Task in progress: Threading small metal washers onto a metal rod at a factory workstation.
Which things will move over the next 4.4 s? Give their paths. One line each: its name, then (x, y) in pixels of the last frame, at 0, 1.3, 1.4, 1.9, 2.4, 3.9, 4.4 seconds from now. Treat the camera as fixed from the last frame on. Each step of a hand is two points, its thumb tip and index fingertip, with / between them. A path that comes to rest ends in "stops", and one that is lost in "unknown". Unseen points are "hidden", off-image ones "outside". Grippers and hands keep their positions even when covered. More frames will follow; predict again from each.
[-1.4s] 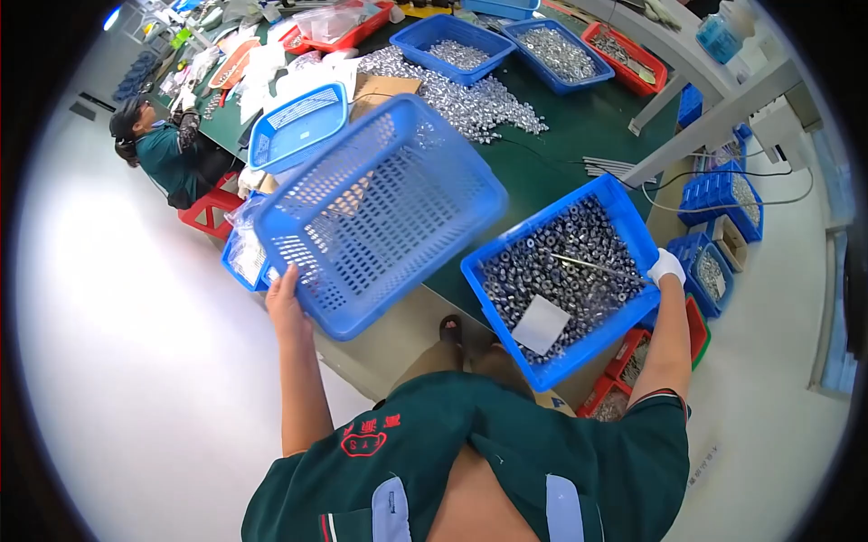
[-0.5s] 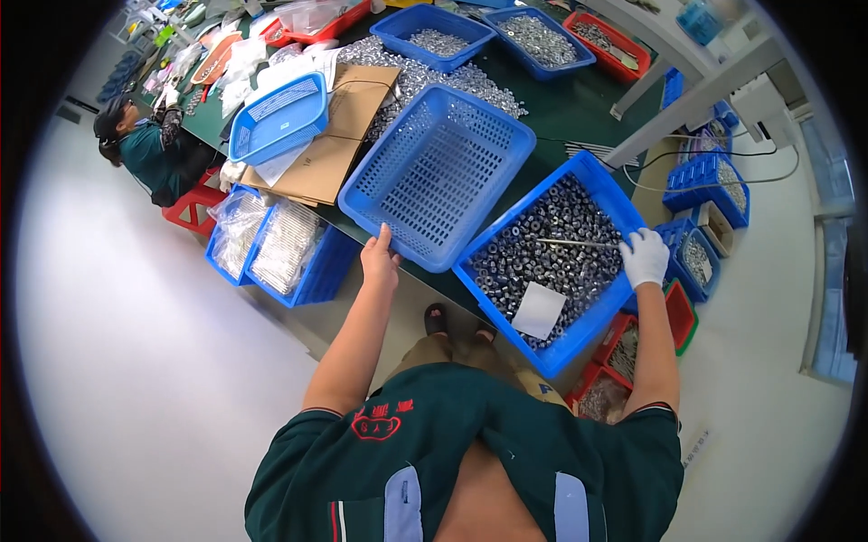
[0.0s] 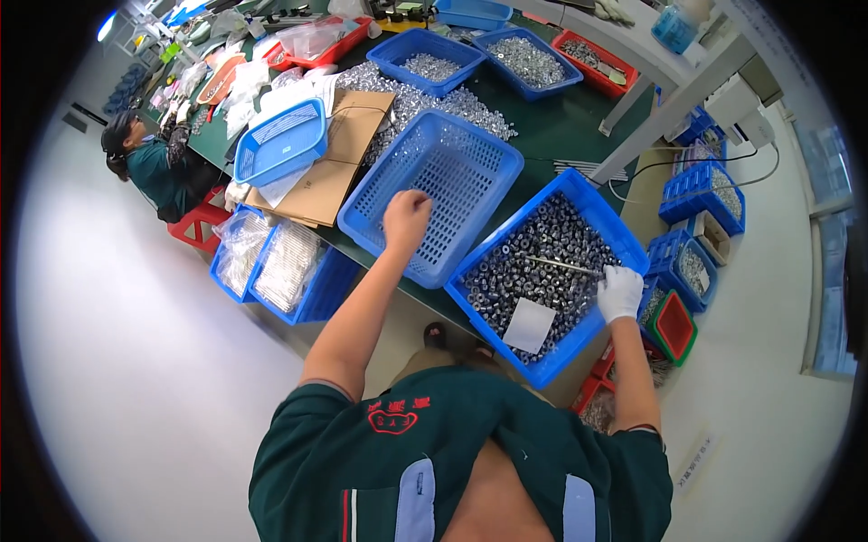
metal rod: (567, 267) (582, 266) (582, 267) (603, 256) (603, 256) (569, 325) (567, 310)
white work glove: (620, 293) (616, 304) (616, 304) (566, 318) (606, 392) (569, 411) (567, 392)
left hand: (428, 202)/(424, 201) (446, 173)/(447, 174) (447, 169)/(447, 171) (541, 289)/(543, 285) (578, 365)/(583, 356) (538, 265)/(539, 254) (548, 248)/(546, 240)
right hand: (602, 282)/(607, 274) (604, 286)/(614, 275) (604, 285)/(614, 274) (547, 291)/(550, 294) (609, 368)/(599, 370) (562, 380)/(553, 391) (559, 362)/(551, 373)

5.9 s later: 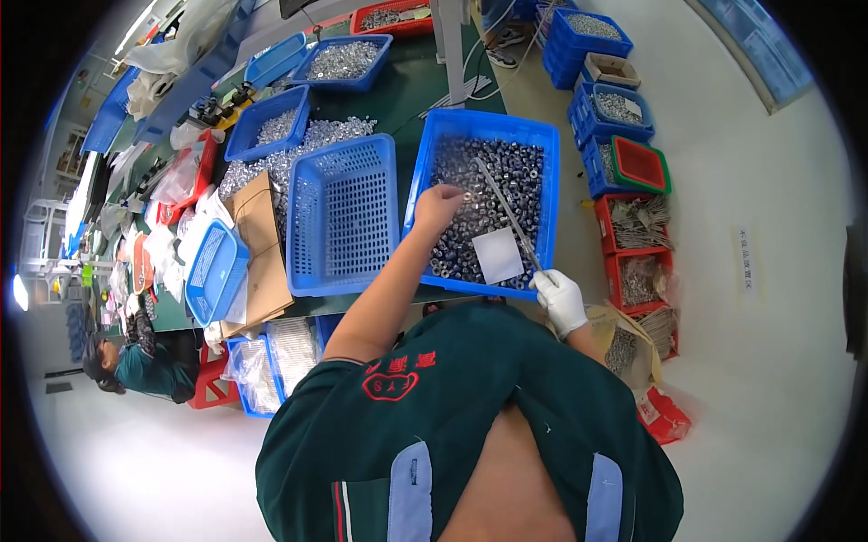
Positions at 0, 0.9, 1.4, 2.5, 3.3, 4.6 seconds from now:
metal rod: (510, 217) (512, 238) (494, 239) (519, 249) hidden hidden
white work glove: (560, 301) (560, 314) (557, 310) (562, 318) (531, 240) (479, 217)
left hand: (465, 199)/(463, 195) (464, 182)/(468, 181) (451, 182)/(456, 179) (468, 206)/(465, 206) (490, 189)/(491, 188) (449, 199)/(449, 190)
right hand: (537, 275)/(532, 286) (538, 291)/(536, 304) (532, 285)/(532, 301) (543, 299)/(542, 306) (547, 190)/(494, 187) (442, 186)/(438, 201)

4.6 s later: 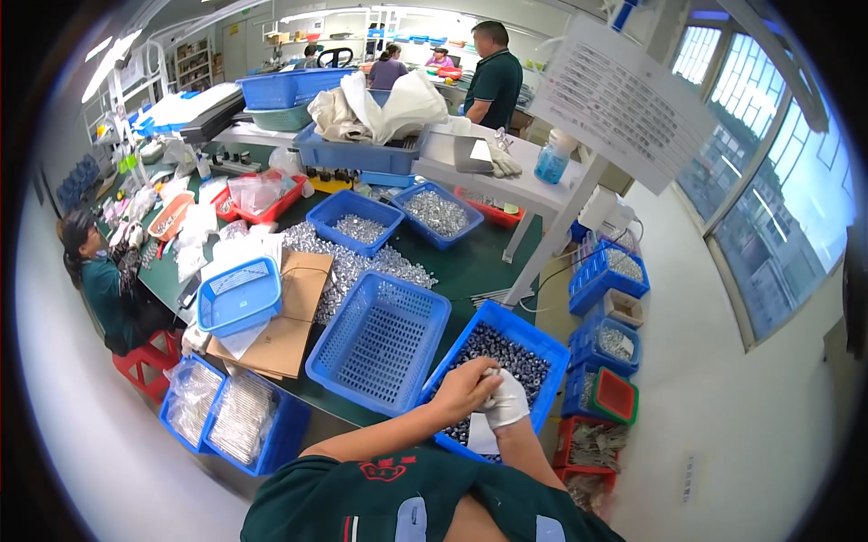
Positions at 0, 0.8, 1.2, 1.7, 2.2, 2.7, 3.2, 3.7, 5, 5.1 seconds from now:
white work glove: (505, 398) (471, 334) (495, 148) (470, 138) (512, 157) (512, 157) (512, 157) hidden hidden hidden
red-framed eyeglasses: hidden hidden hidden hidden hidden hidden (475, 196) (441, 362) (477, 379) (499, 392)
left hand: (495, 377)/(495, 371) (425, 314)/(428, 294) (349, 350)/(353, 347) (320, 366)/(323, 365) (320, 373)/(323, 373) (318, 372)/(321, 373) (338, 340)/(345, 340) (401, 347)/(406, 349) (410, 361)/(407, 348) (419, 386)/(414, 370)
right hand: (491, 366)/(481, 374) (485, 344)/(486, 314) (506, 142)/(506, 129) (476, 138)/(481, 133) (531, 149)/(534, 157) (536, 134)/(536, 143) (514, 183)/(511, 189) (490, 362)/(489, 360) (559, 366)/(557, 365) (596, 386)/(592, 375)

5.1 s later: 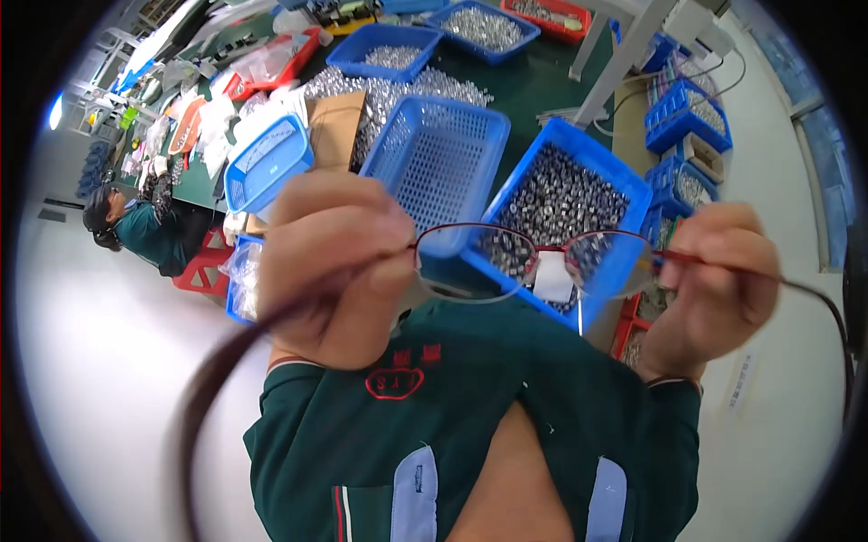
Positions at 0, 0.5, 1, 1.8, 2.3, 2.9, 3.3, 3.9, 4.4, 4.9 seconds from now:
metal rod: (579, 291) (579, 291) (579, 291) (579, 291) (579, 291) (577, 285) (576, 290) (572, 281) (575, 273) (580, 256)
red-framed eyeglasses: (545, 253) (561, 281) (649, 241) hidden hidden hidden hidden hidden hidden hidden
left hand: (410, 245)/(389, 222) (321, 371)/(314, 285) (239, 494)/(190, 323) (246, 473)/(248, 412) (300, 481)/(308, 447) (548, 231)/(548, 227) (551, 239)/(550, 232) (564, 224)/(561, 224) (567, 211)/(571, 213) (585, 250)/(588, 249)
right hand: (702, 265)/(697, 242) (785, 348)/(777, 341) (786, 362)/(809, 353) (781, 451)/(782, 437) (775, 467)/(763, 452) (578, 326)/(589, 328) (583, 329)/(578, 337) (582, 328)/(578, 334) (586, 330)/(580, 337) (591, 319)/(583, 329)

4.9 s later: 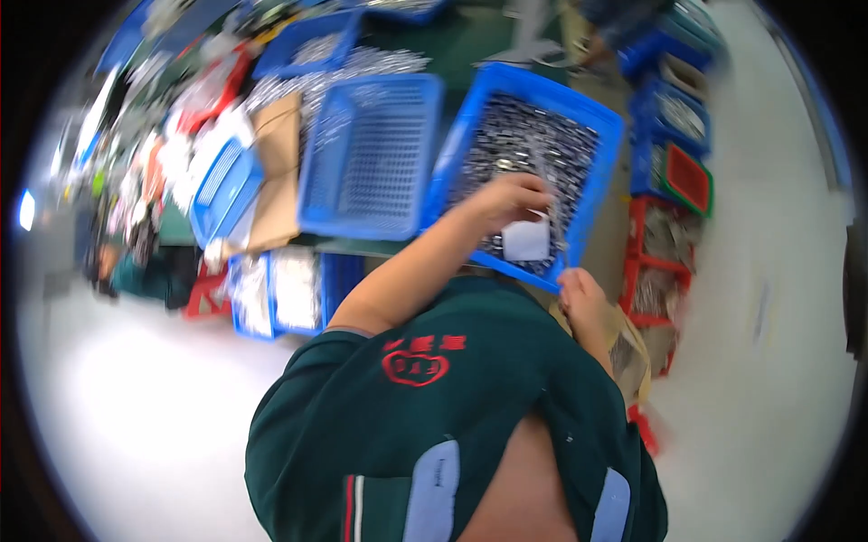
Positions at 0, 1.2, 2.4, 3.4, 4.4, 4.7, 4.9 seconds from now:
metal rod: (549, 203) (476, 242) (479, 231) (496, 207) (522, 227) (537, 237) (550, 230)
red stool with patterned cushion: hidden (389, 229) (405, 232) (464, 314) (461, 288) (461, 289) (461, 300)
left hand: (550, 197)/(555, 194) (414, 239)/(426, 244) (398, 227)/(412, 211) (466, 284)/(448, 262) (450, 304)/(442, 283) (443, 295)/(436, 281) (452, 303)/(450, 293)
right hand: (569, 274)/(561, 286) (573, 251)/(571, 282) (603, 258)/(593, 285) (578, 274)/(574, 296) (559, 270)/(554, 283) (555, 268)/(548, 278) (551, 269)/(544, 280)

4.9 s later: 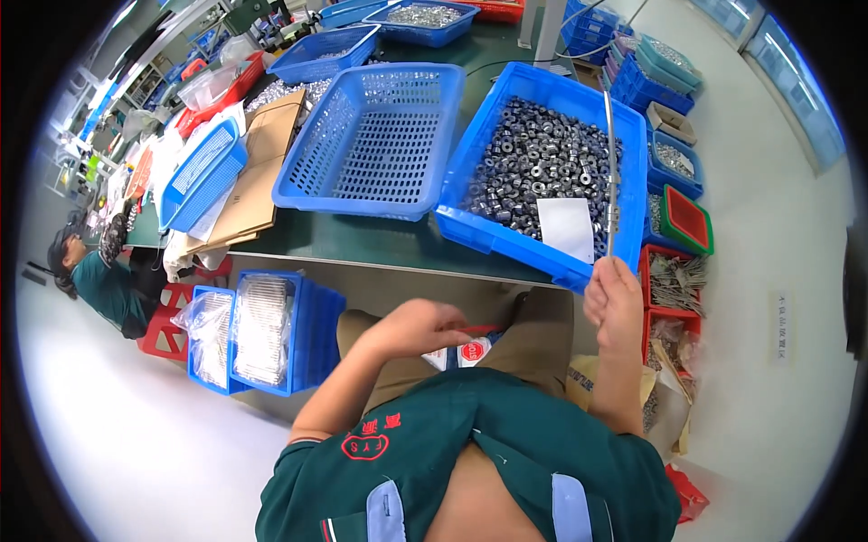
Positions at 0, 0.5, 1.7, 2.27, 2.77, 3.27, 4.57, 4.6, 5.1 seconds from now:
metal rod: (612, 179) (580, 175) (595, 243) (560, 210) (519, 206) (525, 222) (549, 189) (554, 186) (562, 159)
left hand: (464, 338)/(460, 328) (532, 178)/(535, 173) (523, 155)/(522, 150) (524, 111)/(524, 113) (474, 114)/(479, 110) (484, 131)/(485, 121) (530, 119)/(546, 105) (535, 123)/(553, 109) (557, 151)/(574, 144)
right hand: (608, 258)/(599, 276) (585, 264)/(578, 276) (588, 247)/(586, 266) (580, 264)/(575, 282) (553, 280)/(553, 297) (547, 301)/(547, 318) (582, 284)/(581, 312) (585, 283)/(583, 310) (586, 257)/(582, 283)

